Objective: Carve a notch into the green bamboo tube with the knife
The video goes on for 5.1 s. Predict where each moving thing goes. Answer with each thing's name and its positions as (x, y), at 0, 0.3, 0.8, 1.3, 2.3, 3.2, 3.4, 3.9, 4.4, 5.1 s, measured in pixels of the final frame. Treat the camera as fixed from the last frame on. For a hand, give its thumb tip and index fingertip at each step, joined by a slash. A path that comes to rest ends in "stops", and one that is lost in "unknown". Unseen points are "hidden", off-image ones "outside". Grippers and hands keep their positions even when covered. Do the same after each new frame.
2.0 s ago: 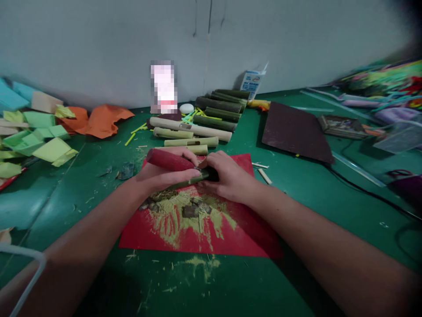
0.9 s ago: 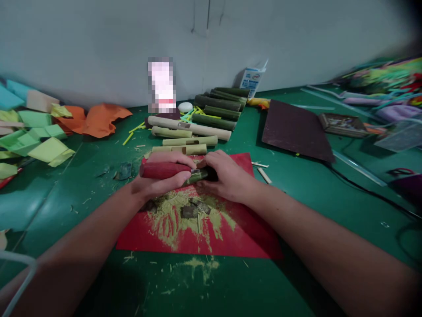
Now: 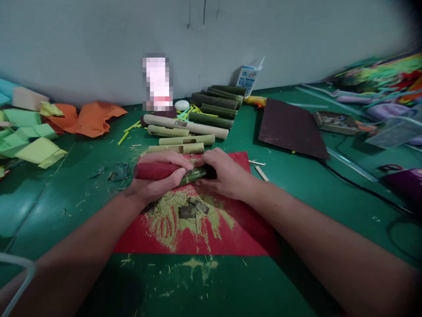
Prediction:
red-handled carving knife: (164, 171) (164, 172) (161, 160) (146, 169) (168, 187) (164, 163) (162, 155) (144, 164) (153, 160) (240, 143)
green bamboo tube: (189, 178) (189, 178) (184, 179) (184, 174) (195, 173) (189, 176) (183, 178) (182, 176) (186, 175) (202, 172)
left hand: (186, 171)/(191, 171) (188, 172)/(193, 172) (186, 158)/(186, 163) (177, 161)/(183, 164) (188, 185)/(191, 182) (186, 167)/(185, 171) (187, 162)/(180, 166) (172, 158)/(176, 164) (178, 148)/(181, 151) (203, 165)/(205, 148)
right hand: (199, 180)/(197, 171) (199, 180)/(198, 171) (197, 180)/(199, 171) (200, 175)/(201, 168) (201, 176)/(200, 169) (195, 179)/(199, 169) (195, 178)/(200, 169) (195, 177)/(198, 169) (197, 168)/(198, 155) (214, 155)/(218, 148)

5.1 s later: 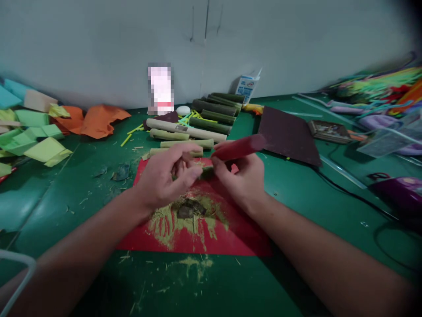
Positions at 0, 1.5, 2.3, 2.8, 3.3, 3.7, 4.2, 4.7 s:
red-handled carving knife: (236, 149) (222, 150) (215, 149) (217, 145) (212, 142) (209, 141) (217, 132) (211, 135)
green bamboo tube: (200, 174) (190, 175) stops
left hand: (201, 167)/(203, 152) (195, 180)/(194, 172) stops
right hand: (212, 159)/(216, 153) (197, 156)/(203, 161) (191, 149)/(203, 162) (195, 147)/(203, 153) (195, 144)/(202, 150) (192, 145)/(201, 152) (199, 140)/(206, 147) (194, 140)/(201, 149)

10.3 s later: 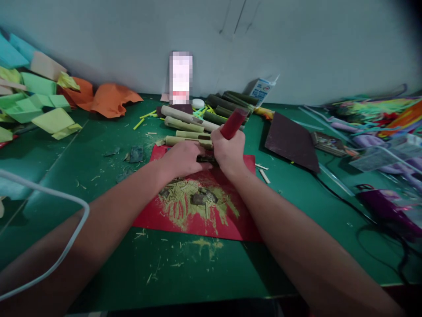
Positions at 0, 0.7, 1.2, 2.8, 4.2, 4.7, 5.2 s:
red-handled carving knife: (231, 128) (236, 129) (232, 128) (236, 128) (233, 127) (243, 127) (232, 130)
right hand: (213, 132)/(219, 139) (217, 131)/(222, 139) (214, 132)/(219, 140) (217, 131)/(221, 140) (214, 131)/(221, 138) (223, 130)/(224, 137) (214, 132)/(219, 141)

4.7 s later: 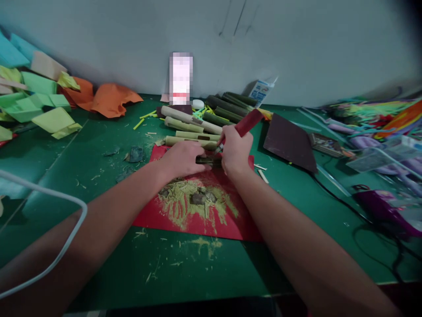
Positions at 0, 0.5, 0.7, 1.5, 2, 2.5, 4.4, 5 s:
red-handled carving knife: (243, 128) (232, 130) (233, 126) (233, 128) (234, 128) (233, 128) (236, 129) (241, 132)
right hand: (223, 131)/(224, 137) (214, 132)/(219, 141) (215, 133)/(222, 140) (214, 133)/(221, 140) (216, 131)/(221, 140) (214, 133)/(221, 139) (217, 130)/(222, 142) (222, 134)/(224, 142)

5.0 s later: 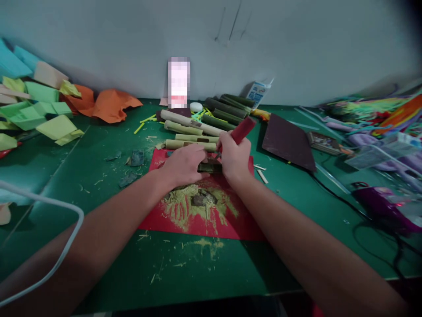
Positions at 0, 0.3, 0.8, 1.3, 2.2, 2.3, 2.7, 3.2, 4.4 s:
red-handled carving knife: (239, 134) (241, 141) (244, 146) (243, 146) (240, 146) (237, 143) (233, 138) (241, 135) (241, 134)

